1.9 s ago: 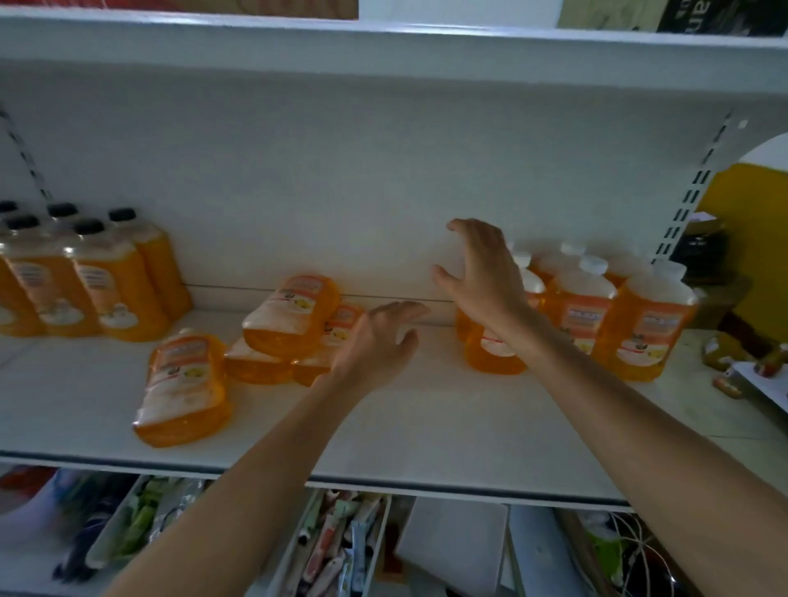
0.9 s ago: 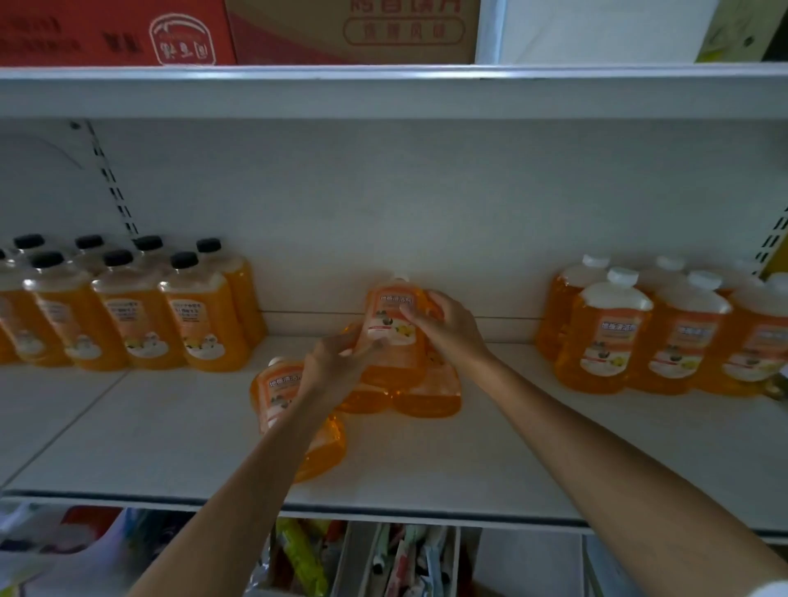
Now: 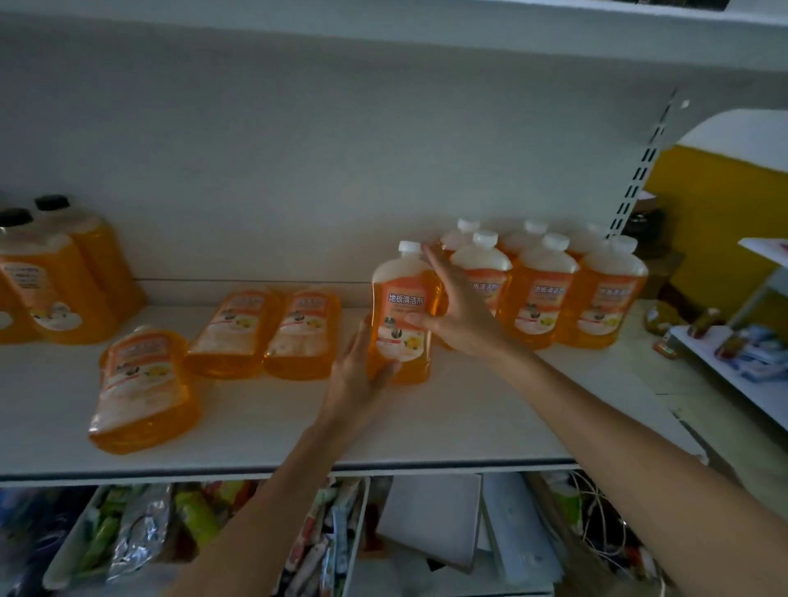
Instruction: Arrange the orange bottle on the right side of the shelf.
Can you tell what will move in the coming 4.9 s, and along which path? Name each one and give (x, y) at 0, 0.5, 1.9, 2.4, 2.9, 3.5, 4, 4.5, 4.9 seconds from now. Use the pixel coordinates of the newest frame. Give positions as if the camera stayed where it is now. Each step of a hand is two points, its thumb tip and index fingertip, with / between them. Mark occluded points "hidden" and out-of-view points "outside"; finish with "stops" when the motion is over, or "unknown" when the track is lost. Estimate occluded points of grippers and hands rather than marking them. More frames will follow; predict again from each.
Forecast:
white-capped orange bottle: (403, 315) (397, 306) (381, 275) (384, 257) stops
white-capped orange bottle: (303, 332) (303, 332) (306, 328) (312, 338) (310, 334) (320, 334) (368, 337) (389, 307) (397, 298)
left hand: (398, 357)/(383, 314) (391, 370)/(374, 309) (311, 346)/(301, 329) (311, 347)/(299, 343) (318, 347)/(280, 316) (322, 384)/(293, 317) (368, 391)/(344, 324) (392, 347)/(363, 291) (374, 358)/(367, 310)
right hand: (399, 313)/(424, 241) (398, 314)/(399, 242) (376, 268)/(375, 211) (305, 304)/(326, 288) (317, 301)/(324, 282) (316, 320)/(363, 262) (355, 340)/(388, 248) (380, 313)/(395, 230) (394, 301)/(406, 224)

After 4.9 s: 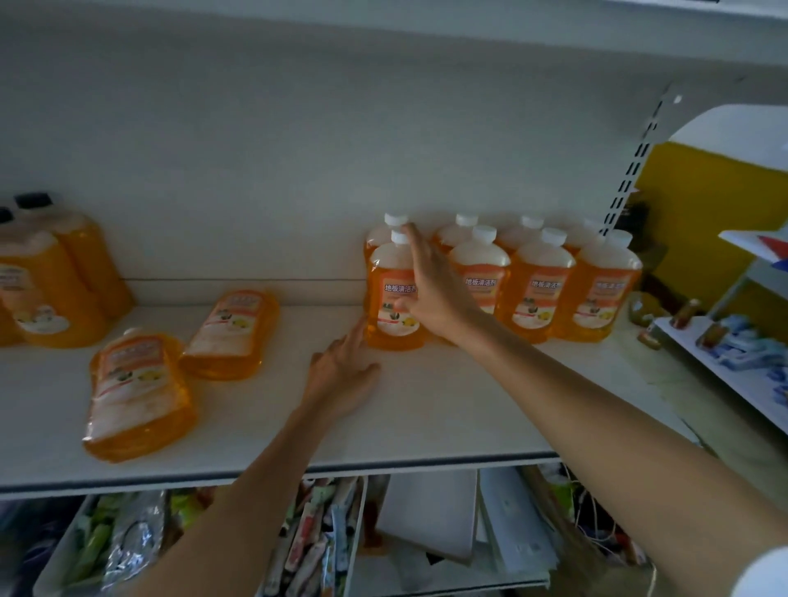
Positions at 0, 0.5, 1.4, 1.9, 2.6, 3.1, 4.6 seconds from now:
white-capped orange bottle: (230, 332) (230, 332) (230, 332) (243, 328) (259, 319) (303, 334) (283, 303)
left hand: (374, 355)/(365, 307) (378, 362)/(377, 330) (222, 329)/(204, 301) (242, 364)/(227, 294) (253, 372)/(256, 290) (298, 348)/(279, 331) (294, 351)/(279, 305)
right hand: (394, 298)/(405, 219) (398, 295)/(407, 218) (233, 300)/(262, 284) (248, 298)/(281, 289) (276, 300)/(298, 272) (300, 305)/(327, 281) (301, 314)/(306, 224)

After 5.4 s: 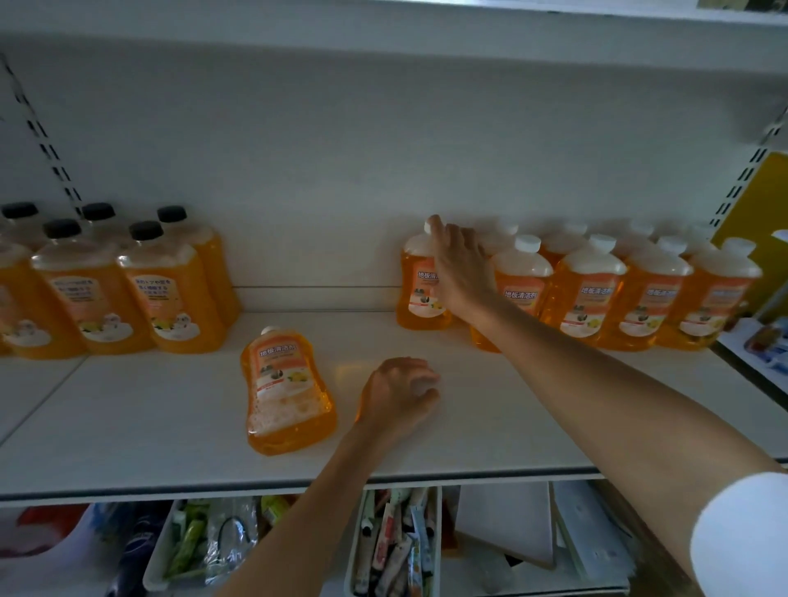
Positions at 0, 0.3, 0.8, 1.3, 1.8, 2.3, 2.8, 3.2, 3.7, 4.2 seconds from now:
white-capped orange bottle: (286, 390) (286, 390) (284, 396) (288, 390) (328, 381) (422, 372) (435, 333) (442, 324) (439, 305) (446, 294)
left hand: (429, 380)/(436, 364) (432, 390)/(437, 378) (296, 352)/(306, 339) (283, 372)/(238, 349) (327, 369)/(321, 348) (416, 357)/(407, 328) (436, 366)/(412, 327) (445, 361)/(417, 317) (443, 348)/(408, 311) (466, 328)/(426, 277)
right hand: (436, 286)/(433, 218) (436, 285)/(436, 214) (348, 297)/(347, 238) (268, 352)/(293, 314) (317, 348)/(337, 327) (409, 343)/(428, 311) (418, 335)/(445, 264) (437, 335)/(463, 272) (446, 310)/(459, 264) (488, 304)/(501, 236)

